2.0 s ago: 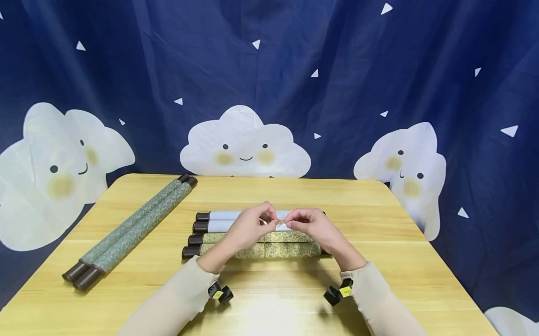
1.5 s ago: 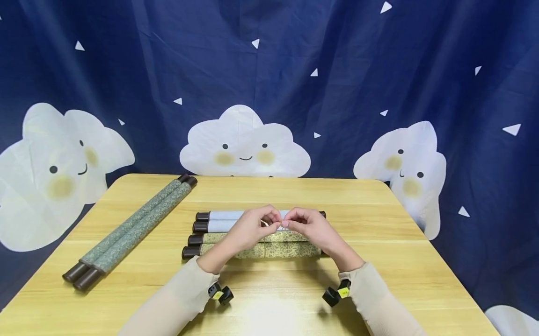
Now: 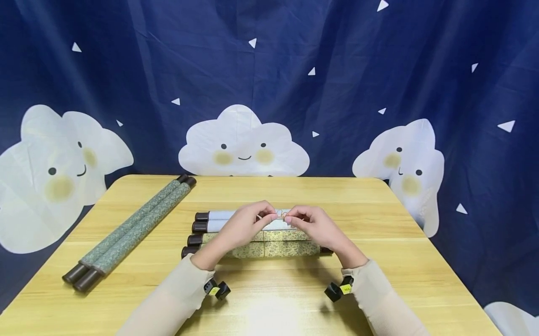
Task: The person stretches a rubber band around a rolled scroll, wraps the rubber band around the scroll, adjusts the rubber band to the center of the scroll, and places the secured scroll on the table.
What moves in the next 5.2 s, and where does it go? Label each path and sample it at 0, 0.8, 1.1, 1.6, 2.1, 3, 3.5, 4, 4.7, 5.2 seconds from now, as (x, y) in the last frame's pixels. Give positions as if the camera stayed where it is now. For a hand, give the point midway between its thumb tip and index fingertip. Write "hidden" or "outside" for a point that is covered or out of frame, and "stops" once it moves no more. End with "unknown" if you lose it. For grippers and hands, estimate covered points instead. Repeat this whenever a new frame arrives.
left hand: (275, 219) (280, 221) (276, 221) (279, 222) (276, 224) (277, 220) (278, 217) (278, 222) (272, 209) (267, 204)
right hand: (284, 222) (280, 226) (281, 226) (278, 224) (281, 222) (285, 218) (281, 222) (285, 216) (292, 208) (287, 214)

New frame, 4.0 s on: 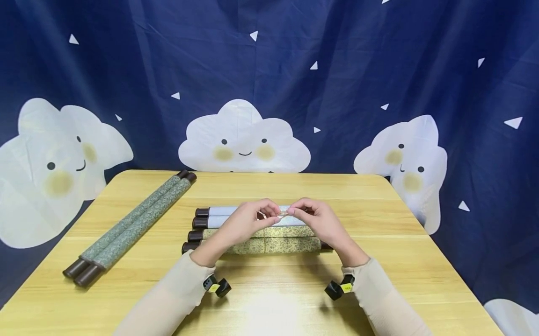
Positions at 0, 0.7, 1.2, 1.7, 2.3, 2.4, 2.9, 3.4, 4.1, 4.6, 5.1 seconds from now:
thin tan rubber band: (284, 214) (284, 205) (278, 204) (278, 211) (284, 216) (283, 216) (279, 217) (282, 211) (283, 213) (281, 208) (283, 208)
left hand: (279, 219) (273, 206) (268, 201) (273, 211) (281, 216) (280, 217) (280, 214) (275, 213) (279, 210) (268, 210) (265, 209)
right hand: (287, 213) (294, 205) (289, 211) (288, 209) (283, 216) (284, 216) (282, 215) (287, 212) (285, 210) (292, 208) (305, 200)

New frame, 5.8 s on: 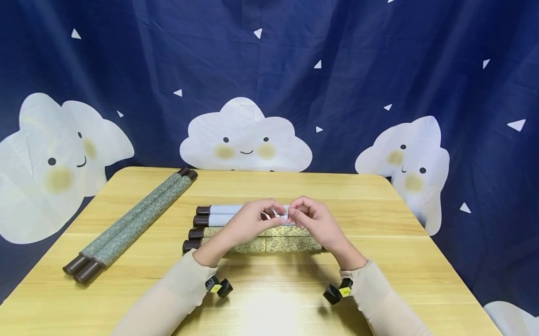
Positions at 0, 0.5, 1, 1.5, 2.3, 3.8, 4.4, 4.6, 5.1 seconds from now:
green patterned rolled scroll: (138, 221) (138, 221) (138, 221) (138, 221) (138, 221) (136, 216) (139, 214) (141, 213) (149, 213)
thin tan rubber band: (286, 216) (286, 208) (288, 213) (289, 210) (309, 215) (310, 215) (307, 214) (310, 216) (310, 218)
left hand: (284, 217) (271, 212) (275, 217) (265, 212) (189, 191) (169, 190) (176, 187) (178, 186) (191, 184)
right hand: (290, 213) (298, 209) (300, 205) (302, 208) (305, 204) (308, 205) stops

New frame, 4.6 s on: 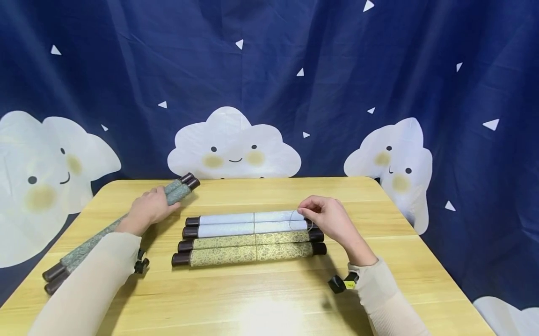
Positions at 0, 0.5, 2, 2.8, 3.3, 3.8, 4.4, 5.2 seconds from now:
green patterned rolled scroll: (126, 228) (134, 227) (216, 245) (211, 242) (212, 248) (208, 252) (194, 247) (194, 248)
thin tan rubber band: (299, 221) (299, 223) (292, 208) (277, 210) (283, 219) (273, 225) (270, 210) (269, 215)
left hand: (167, 197) (179, 194) (268, 232) (261, 215) (270, 231) (271, 235) (260, 207) (262, 212)
right hand: (297, 212) (298, 214) (295, 204) (276, 224) (279, 209) (261, 216) (275, 235) (265, 244)

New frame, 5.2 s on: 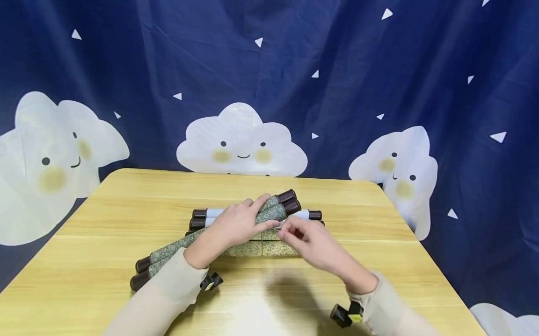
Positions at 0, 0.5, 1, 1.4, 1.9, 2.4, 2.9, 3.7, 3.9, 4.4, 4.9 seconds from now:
green patterned rolled scroll: (217, 237) (222, 244) (217, 239) (215, 240) (218, 234) (227, 228) (226, 224) (234, 226) (234, 226) (229, 224) (225, 230)
thin tan rubber band: (283, 211) (292, 219) (282, 208) (288, 206) (286, 204) (291, 211) (291, 213) (296, 227) (295, 227) (288, 215) (286, 214)
left hand: (273, 208) (276, 225) (275, 213) (275, 210) (276, 211) (281, 221) (280, 223) (284, 231) (282, 230) (278, 220) (276, 218)
right hand: (278, 239) (255, 247) (283, 233) (302, 207) (290, 214) (291, 219) (288, 221) (293, 231) (293, 230) (295, 211) (292, 200)

